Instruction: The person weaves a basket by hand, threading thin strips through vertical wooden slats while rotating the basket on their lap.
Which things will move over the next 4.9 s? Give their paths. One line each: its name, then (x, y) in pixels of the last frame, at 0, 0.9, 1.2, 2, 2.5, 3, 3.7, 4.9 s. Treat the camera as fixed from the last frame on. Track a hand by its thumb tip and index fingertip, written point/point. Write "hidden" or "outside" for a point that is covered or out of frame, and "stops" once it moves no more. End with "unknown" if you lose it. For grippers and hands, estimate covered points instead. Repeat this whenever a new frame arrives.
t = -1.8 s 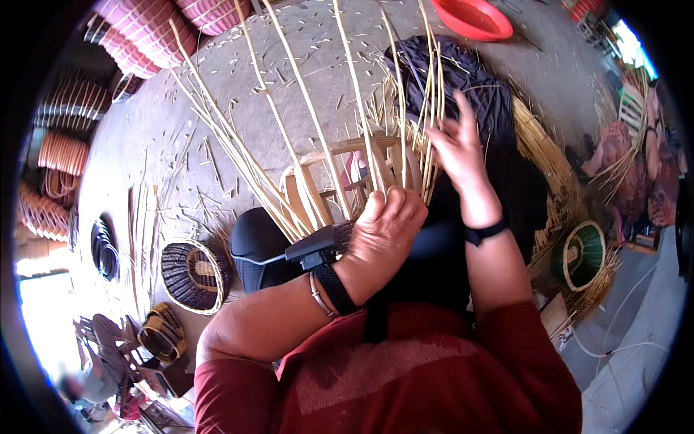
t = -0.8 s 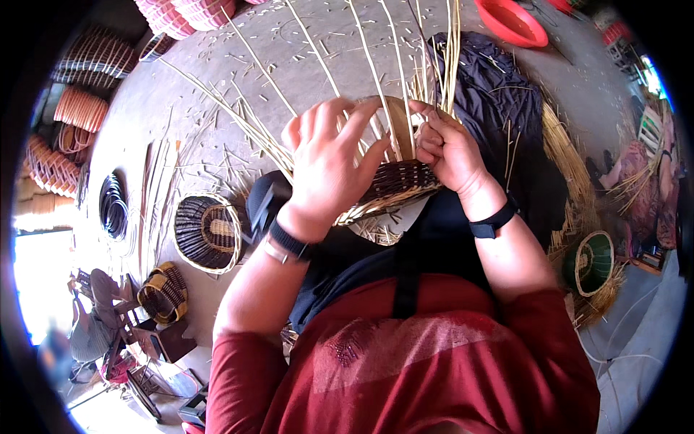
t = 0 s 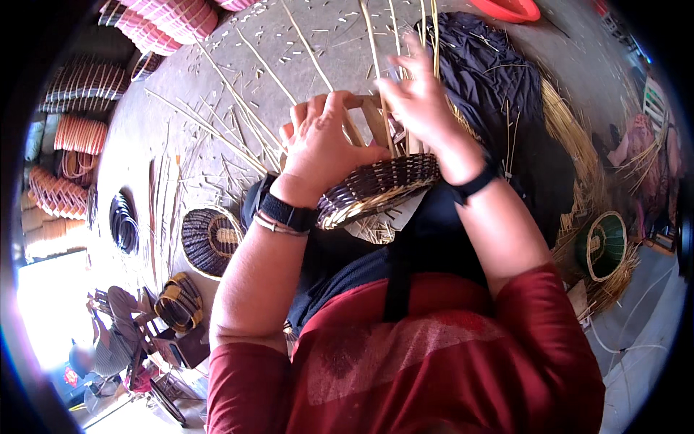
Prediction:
unfinished wicker basket with upright stakes on a wooden form: (374, 168) (353, 188) (361, 172) (364, 169) (361, 169) (358, 175) (352, 168) (391, 169)
long dark weaving strip: hidden (362, 94) (368, 70) hidden hidden (397, 111) (404, 151) (447, 162)
left hand: (393, 164)/(359, 108) (338, 154)/(300, 125) (402, 206)/(391, 170) (419, 208)/(419, 164) (408, 199)/(420, 169) (360, 226)/(345, 182) (402, 210)/(394, 162) (400, 231)/(403, 194)
right hand: (404, 87)/(402, 60) (413, 132)/(397, 141) (391, 97)/(388, 101) (436, 107)/(429, 96) (489, 129)/(482, 115) (436, 129)/(425, 123) (423, 100)/(437, 57) (514, 76)/(460, 65)

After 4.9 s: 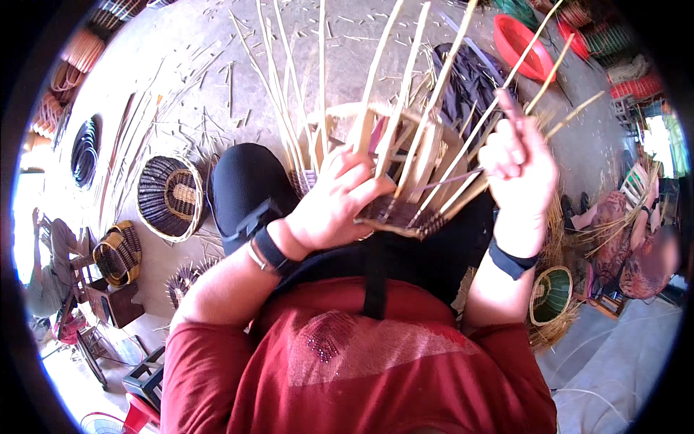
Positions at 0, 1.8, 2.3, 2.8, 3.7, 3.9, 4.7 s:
unfinished wicker basket with upright stakes on a wooden form: (393, 168) (382, 174) (367, 174) (359, 172) (383, 161) (387, 163) (395, 158)
long dark weaving strip: (458, 177) (412, 50) (394, 77) (380, 47) (433, 62) (447, 80) (486, 146)
right hand: (540, 128)/(500, 101) (445, 188)/(428, 184) (450, 199)/(435, 205) (445, 197)/(429, 204) (444, 138)/(448, 99) (474, 178)/(493, 149) (486, 201)/(475, 189)

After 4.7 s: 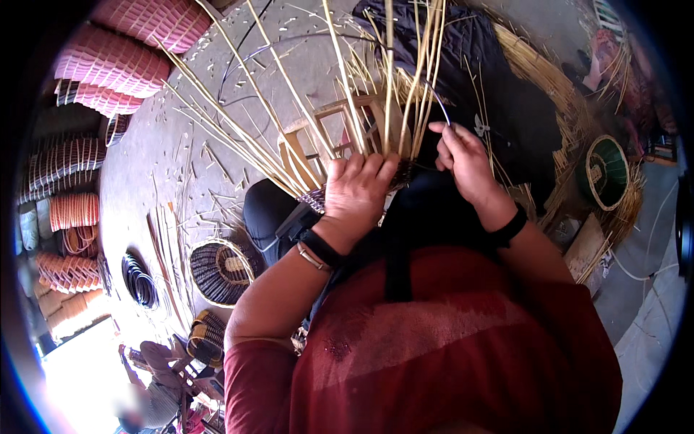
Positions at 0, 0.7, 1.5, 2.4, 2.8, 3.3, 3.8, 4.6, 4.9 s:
unfinished wicker basket with upright stakes on a wooden form: (349, 146) (277, 201) (292, 184) (302, 167) (316, 153) (319, 155) (310, 171) (317, 166) (322, 163)
long dark weaving strip: (418, 78) (228, 128) (233, 106) hidden hidden (292, 60) (291, 86) (302, 93) (268, 93)
left hand: (385, 193)/(396, 161) (249, 208)/(227, 196) (146, 138)/(148, 128) (357, 208)/(325, 171) (358, 191)/(354, 148) (367, 196)/(352, 156) (334, 211)/(300, 175) (375, 198)/(350, 162) (383, 194)/(378, 145)
right hand: (453, 127)/(439, 123) (314, 127)/(302, 144) (334, 121)/(323, 136) (274, 105)/(251, 70) (341, 74)/(331, 68) (401, 101)/(387, 108) (362, 109)/(355, 121) (386, 116)/(375, 114) (397, 91)/(392, 99)

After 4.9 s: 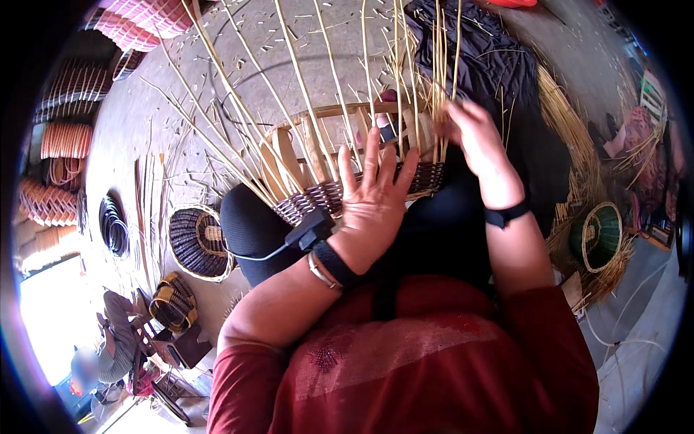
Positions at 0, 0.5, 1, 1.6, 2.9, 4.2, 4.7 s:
unfinished wicker basket with upright stakes on a wooden form: (352, 157) (347, 163) (343, 178) (344, 180) (352, 161) (357, 162) (368, 168)
long dark weaving strip: (314, 60) (342, 85) (371, 112) (335, 101) (324, 11) (296, 52) (397, 103)
left hand: (407, 210)/(421, 158) (411, 189)/(418, 166) (387, 231)/(393, 196) (137, 141)/(139, 137) (431, 212)/(426, 162) (430, 215)/(383, 147) (413, 224)/(409, 154)
right hand: (457, 108)/(448, 113) (453, 138)/(451, 131) (442, 125)/(427, 122) (443, 126)/(431, 125) (443, 108)/(453, 73) (368, 65)/(356, 52) (476, 126)/(461, 127)

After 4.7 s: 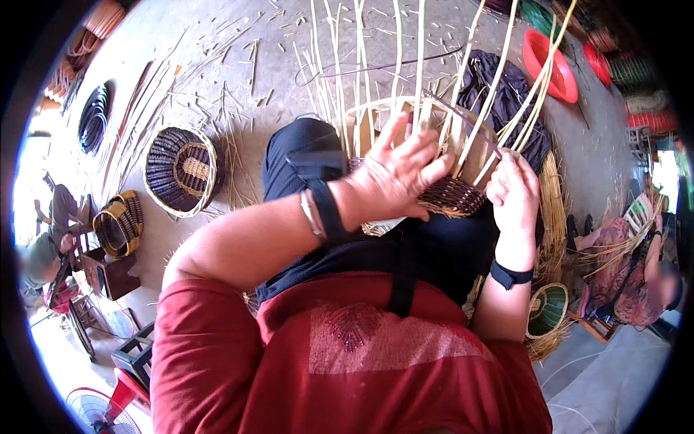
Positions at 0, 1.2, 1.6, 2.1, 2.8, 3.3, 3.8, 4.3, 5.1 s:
unfinished wicker basket with upright stakes on a wooden form: (418, 157) (403, 153) (404, 171) (395, 172) (410, 155) (409, 158) (398, 157) (409, 173) (405, 166)
long dark weaving strip: (466, 119) (430, 99) (428, 118) (358, 84) (474, 208) (462, 23) (466, 134) (442, 133) (472, 98)
left hand: (431, 221)/(460, 161) (389, 204)/(412, 161) (376, 174)/(371, 124) (169, 80)/(165, 80) (441, 200)/(468, 170) (428, 238)/(450, 186) (404, 220)/(437, 199) (389, 177)/(403, 156) outside
right hand: (517, 165)/(506, 160) (494, 141)/(472, 138) (505, 170)/(484, 170) (507, 181)/(489, 180) (564, 226)/(550, 232) (492, 102)/(504, 86) (533, 191)/(523, 177) (508, 189)/(500, 188) (507, 187)/(495, 193)

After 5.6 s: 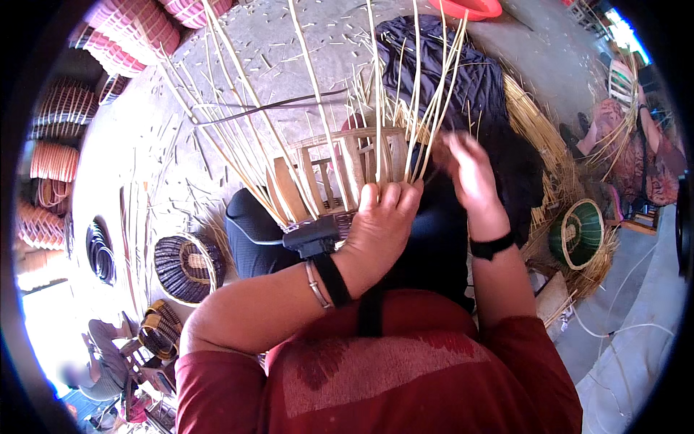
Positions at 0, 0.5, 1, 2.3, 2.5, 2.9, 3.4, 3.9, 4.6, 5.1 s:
unfinished wicker basket with upright stakes on a wooden form: (342, 182) (339, 169) (315, 183) (306, 197) (307, 199) (309, 198) (307, 198) (309, 198) (299, 200) (304, 197)
long dark weaving strip: (309, 100) (371, 116) (286, 141) (292, 145) (241, 121) (248, 127) (244, 125) (231, 119) (199, 133) (218, 136)
left hand: (408, 227)/(420, 191) (398, 220)/(412, 194) (322, 240)/(312, 204) (230, 145)/(234, 139) (177, 77)/(180, 77) (167, 80)/(177, 76) (152, 31)/(163, 31) (129, 28)/(162, 29) (83, 60)/(104, 72) unknown
right hand: (456, 144)/(449, 142) (440, 160)/(441, 153) (334, 150)/(321, 161) (363, 147)/(353, 153) (358, 153)/(354, 160) (359, 159)/(354, 166) (360, 166)/(355, 174) (363, 168)/(358, 176) (352, 168)/(349, 178) (353, 166)/(349, 176)

